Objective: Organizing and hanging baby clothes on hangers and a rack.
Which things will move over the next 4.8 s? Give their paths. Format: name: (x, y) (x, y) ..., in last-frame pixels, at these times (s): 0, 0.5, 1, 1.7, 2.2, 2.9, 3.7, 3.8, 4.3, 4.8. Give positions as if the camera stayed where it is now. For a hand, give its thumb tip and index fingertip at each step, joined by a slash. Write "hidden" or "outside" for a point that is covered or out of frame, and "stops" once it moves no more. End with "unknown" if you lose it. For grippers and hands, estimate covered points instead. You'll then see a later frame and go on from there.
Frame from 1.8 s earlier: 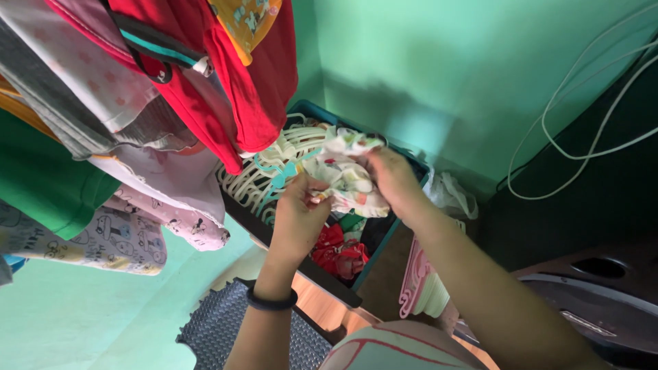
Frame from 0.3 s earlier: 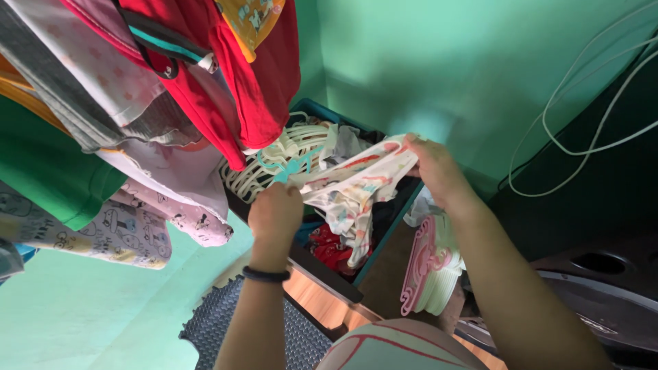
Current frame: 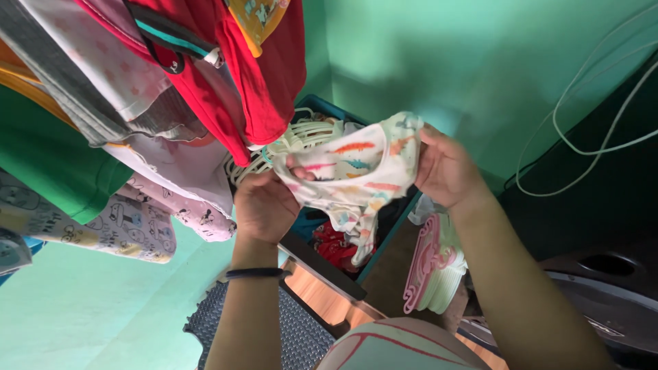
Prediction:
white dinosaur-print baby tank top: (353, 187) (359, 195) (345, 172) (353, 212) (337, 224) (327, 209) (327, 209) (327, 209) (327, 209) (339, 231)
teal baby hanger with bow: (265, 156) (265, 156) (265, 156) (265, 156) (265, 156) (265, 156) (262, 171) (264, 160) (297, 163) (355, 176)
left hand: (276, 176)/(296, 168) (291, 183)/(314, 178) (215, 126)/(224, 113) (291, 196)/(293, 180) (305, 221)/(291, 193) (304, 227)/(290, 201) (307, 220)/(292, 201) (308, 221)/(294, 201) (304, 218)/(291, 206) (300, 207)/(293, 220)
right hand: (421, 134)/(403, 126) (433, 129)/(420, 121) (463, 82)/(443, 68) (421, 138)/(412, 126) (363, 207)/(356, 182) (291, 178)/(282, 166) (290, 177)/(285, 171) (295, 174)/(287, 167) (340, 155)/(325, 143) (365, 158)/(361, 145)

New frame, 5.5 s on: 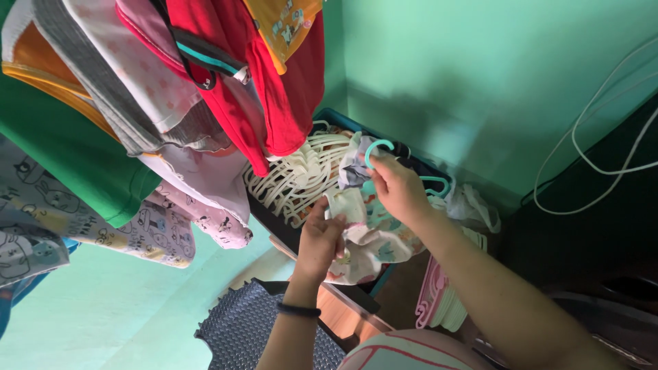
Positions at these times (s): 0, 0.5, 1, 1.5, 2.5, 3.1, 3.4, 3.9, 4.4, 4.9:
white dinosaur-print baby tank top: (370, 238) (370, 233) (376, 233) (377, 232) (362, 238) (372, 232) (376, 227) (369, 208) (377, 201) (382, 172)
teal baby hanger with bow: (378, 187) (370, 186) (370, 180) (364, 179) (342, 195) (347, 198) (349, 200) (338, 170) (356, 158) (376, 97)
left hand: (342, 217)/(333, 199) (343, 221)/(342, 206) (338, 205)/(331, 189) (339, 208)/(333, 202) (313, 222)/(306, 214) (319, 228)/(317, 221) (319, 231)/(318, 222) (304, 201)/(297, 197) (315, 192)/(306, 184) (319, 131)/(315, 107)
right hand: (373, 174)/(363, 157) (379, 165)/(373, 149) (369, 167)/(359, 153) (354, 178)/(347, 167) (384, 212)/(387, 207) (394, 186)/(394, 186) (401, 178)/(400, 175) (401, 168)/(403, 161) (407, 149)/(394, 136) (426, 106)/(420, 84)

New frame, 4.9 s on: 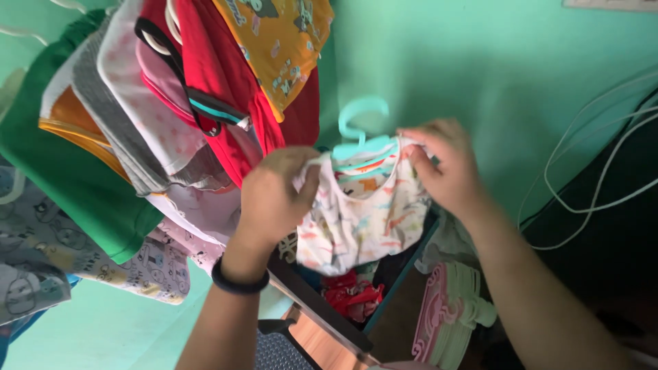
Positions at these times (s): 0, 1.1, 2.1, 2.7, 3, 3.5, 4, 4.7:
white dinosaur-print baby tank top: (362, 214) (361, 201) (352, 201) (345, 201) (349, 192) (343, 177) (336, 201) (374, 169)
teal baby hanger with bow: (362, 149) (375, 95) (324, 109) (316, 124) (309, 93) (299, 84) (323, 131) (391, 111)
left hand: (317, 172)/(313, 152) (298, 195)/(279, 192) (275, 143)/(271, 133) (268, 155)/(264, 146) (261, 135)/(255, 128) (255, 132)/(249, 126) (289, 165)/(281, 157) (388, 239)/(379, 201)
right hand: (409, 150)/(404, 133) (434, 99)/(431, 91) (413, 170)/(418, 152) (408, 184)/(406, 162) (385, 220)/(381, 205) (413, 200)/(394, 189) (396, 171)/(387, 172) (408, 134)/(409, 131)

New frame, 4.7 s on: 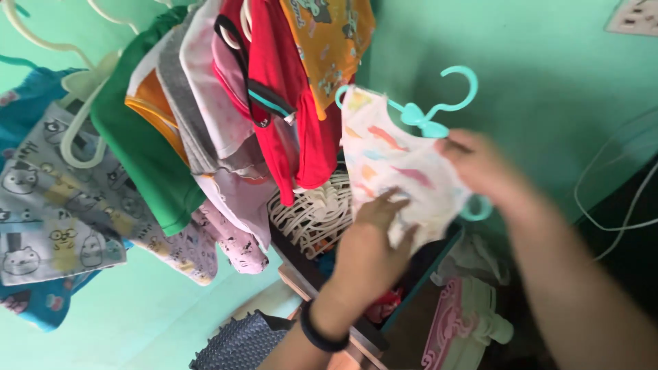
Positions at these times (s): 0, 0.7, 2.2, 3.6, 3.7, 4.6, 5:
white dinosaur-print baby tank top: (401, 175) (414, 243) (411, 229) (443, 158) (446, 152) (386, 14) outside
teal baby hanger with bow: (424, 121) (413, 190) (405, 165) (455, 52) (442, 40) outside outside
left hand: (416, 237)/(411, 201) (364, 157)/(364, 157) (376, 182)/(361, 194) (374, 225)/(352, 195) (388, 215)/(373, 182) (380, 68)/(349, 20) (368, 74)/(338, 28)
right hand: (438, 144)/(438, 141) (448, 198)/(437, 190) (456, 161)/(454, 133) (507, 110)/(467, 108) (486, 98)/(451, 99) outside outside

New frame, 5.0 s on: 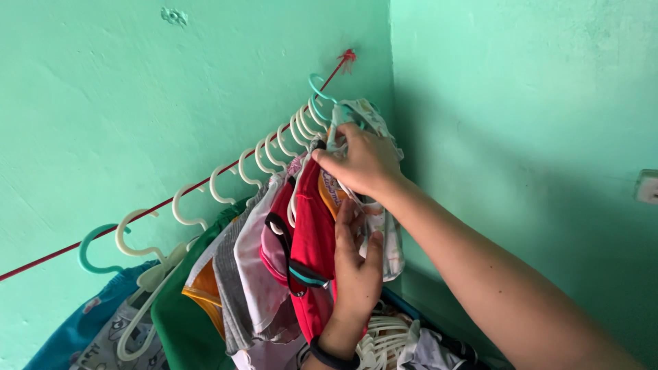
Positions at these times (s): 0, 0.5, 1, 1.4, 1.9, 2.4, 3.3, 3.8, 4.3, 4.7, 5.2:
white dinosaur-print baby tank top: (378, 190) (372, 165) (371, 282) stops
teal baby hanger with bow: (339, 111) (347, 116) (347, 127) (347, 127) (347, 127) (347, 127) hidden hidden hidden hidden hidden
red patterned baby garment: outside outside outside outside outside outside outside outside outside (423, 365) outside
left hand: (377, 237)/(347, 200) (384, 240)/(343, 202) (397, 343)/(387, 326) (396, 258)/(394, 230) (372, 314)/(365, 295) (377, 345)/(373, 314) outside outside outside outside/(393, 369) outside
right hand: (316, 155)/(340, 137) (346, 162)/(356, 143) (393, 297)/(391, 283) (396, 194)/(402, 175) (392, 275)/(390, 249) (408, 336)/(396, 304) outside outside outside (465, 358)/(450, 326) outside

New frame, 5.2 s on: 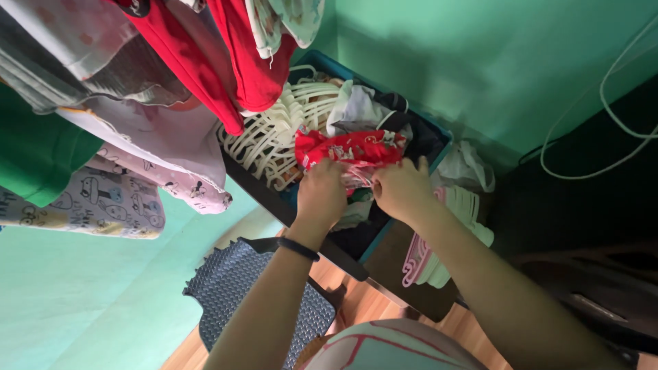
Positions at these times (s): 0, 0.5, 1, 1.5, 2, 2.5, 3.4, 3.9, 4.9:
red patterned baby garment: (350, 154) (338, 164) (350, 181) (367, 197) (371, 194) (372, 197) (359, 200) (363, 205) (366, 201)
left hand: (340, 186)/(345, 176) (356, 182)/(343, 185) (318, 158)/(320, 142) (334, 147)/(330, 133) (354, 151)/(341, 139) (341, 164)/(340, 148) (335, 144)/(350, 145) (361, 159)/(357, 147) (346, 176)/(339, 162)
right hand: (378, 190)/(377, 183) (366, 172)/(372, 171) (374, 149)/(388, 142) (369, 138)/(362, 138) (376, 138)/(378, 132) (371, 155)/(363, 145) (376, 142)/(375, 124) (367, 149)/(368, 149) (378, 142)/(374, 134)

